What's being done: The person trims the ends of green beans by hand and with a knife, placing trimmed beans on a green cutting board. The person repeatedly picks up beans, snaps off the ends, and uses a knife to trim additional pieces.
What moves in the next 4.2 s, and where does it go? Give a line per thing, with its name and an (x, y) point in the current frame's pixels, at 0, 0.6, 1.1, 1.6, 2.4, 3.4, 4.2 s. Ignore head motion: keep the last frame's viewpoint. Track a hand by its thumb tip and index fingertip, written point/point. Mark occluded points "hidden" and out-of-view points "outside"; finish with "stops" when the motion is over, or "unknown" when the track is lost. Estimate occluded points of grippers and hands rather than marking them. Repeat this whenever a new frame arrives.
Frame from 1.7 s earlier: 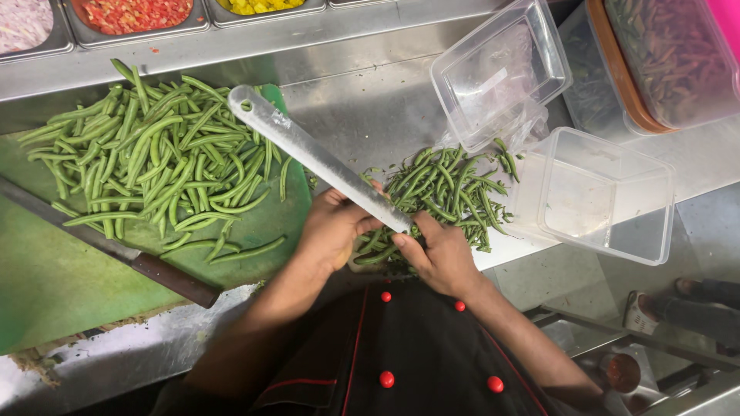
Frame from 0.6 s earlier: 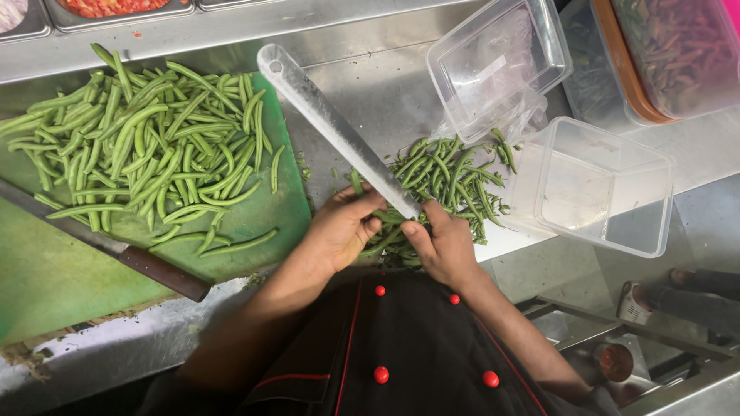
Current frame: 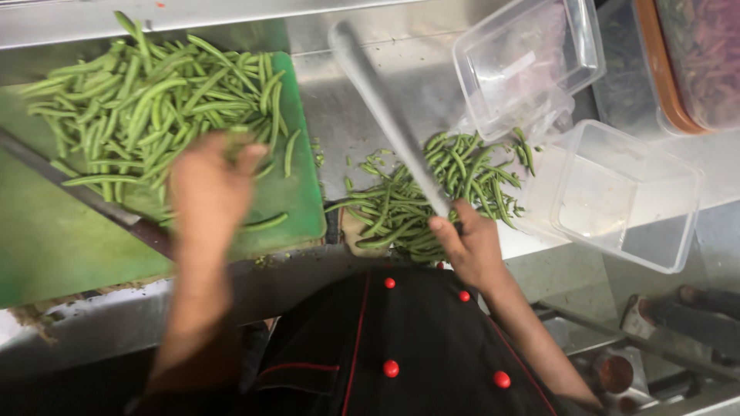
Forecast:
long steel knife with rounded tip: (395, 129) (425, 135) (382, 125) (385, 126) (420, 74) (383, 87) (468, 210)
small handful of green beans: hidden hidden (419, 212) (402, 212) (354, 227) (344, 237) hidden
left hand: (270, 149)/(257, 140) (398, 199)/(386, 198) (415, 222)/(410, 217) (385, 187)/(397, 190) (361, 151)/(356, 196) (368, 175)/(369, 223) (386, 207)/(382, 199)
right hand: (434, 220)/(446, 216) (437, 216)/(454, 207) (430, 224)/(431, 239) (428, 233)/(427, 231) (400, 201)/(408, 192) (369, 227)/(387, 222) (446, 203)/(453, 201)

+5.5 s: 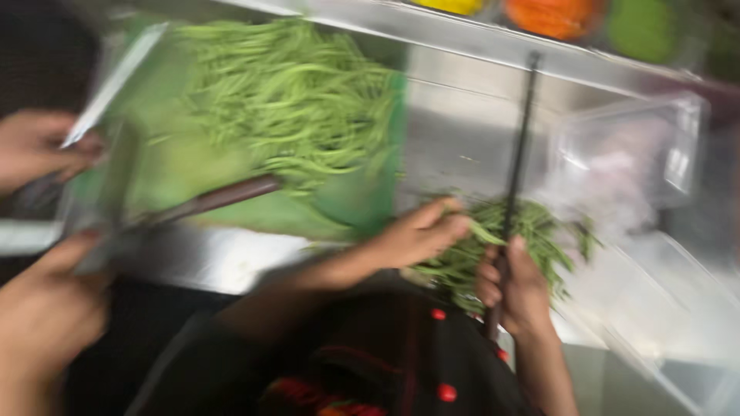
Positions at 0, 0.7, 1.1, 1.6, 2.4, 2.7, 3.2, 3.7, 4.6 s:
long steel knife with rounded tip: (516, 185) (525, 162) (517, 170) (526, 189) (563, 216) (545, 200) (531, 203) (482, 172) (512, 186)
small handful of green beans: (478, 230) (469, 219) (450, 180) (467, 196) (485, 222) (480, 229) (472, 252) (470, 279) (469, 236)
left hand: (471, 221)/(471, 223) (452, 197)/(462, 204) (448, 187)/(456, 188) (473, 211)/(468, 202) (471, 229)/(477, 217) (477, 240)/(477, 225) (486, 263)/(475, 264) (492, 279)/(472, 291) (471, 241)/(470, 235)
right hand: (520, 236)/(489, 253) (511, 227)/(490, 241) (506, 240)/(489, 256) (522, 251)/(497, 272) (558, 271)/(531, 287) (530, 257)/(518, 278) (526, 270)/(510, 283) (517, 281)/(483, 278) (510, 248)/(498, 266)

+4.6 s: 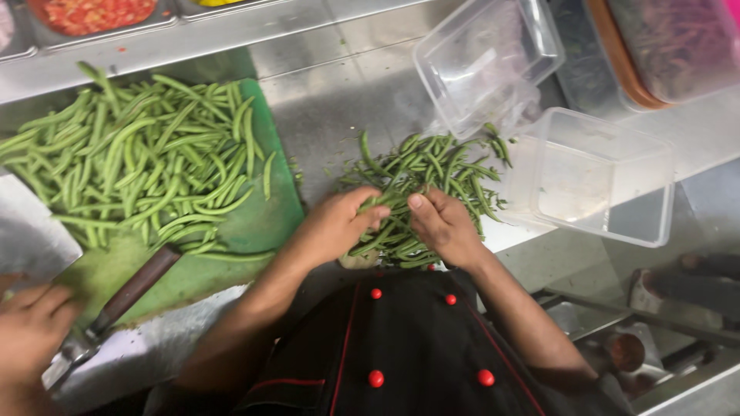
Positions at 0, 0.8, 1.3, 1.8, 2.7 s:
long steel knife with rounded tip: (391, 139) (285, 153) (389, 123) (405, 100) (412, 91)
small handful of green beans: (377, 205) (358, 222) (71, 67) (92, 68) hidden
left hand: (379, 209)/(380, 201) (355, 184)/(361, 188) (130, 95)/(103, 89) (105, 89)/(91, 106) (376, 138)/(375, 123)
right hand: (416, 197)/(417, 217) (362, 218)/(386, 202) (411, 206)/(424, 214) (423, 197)/(434, 209) (429, 194)/(447, 171)

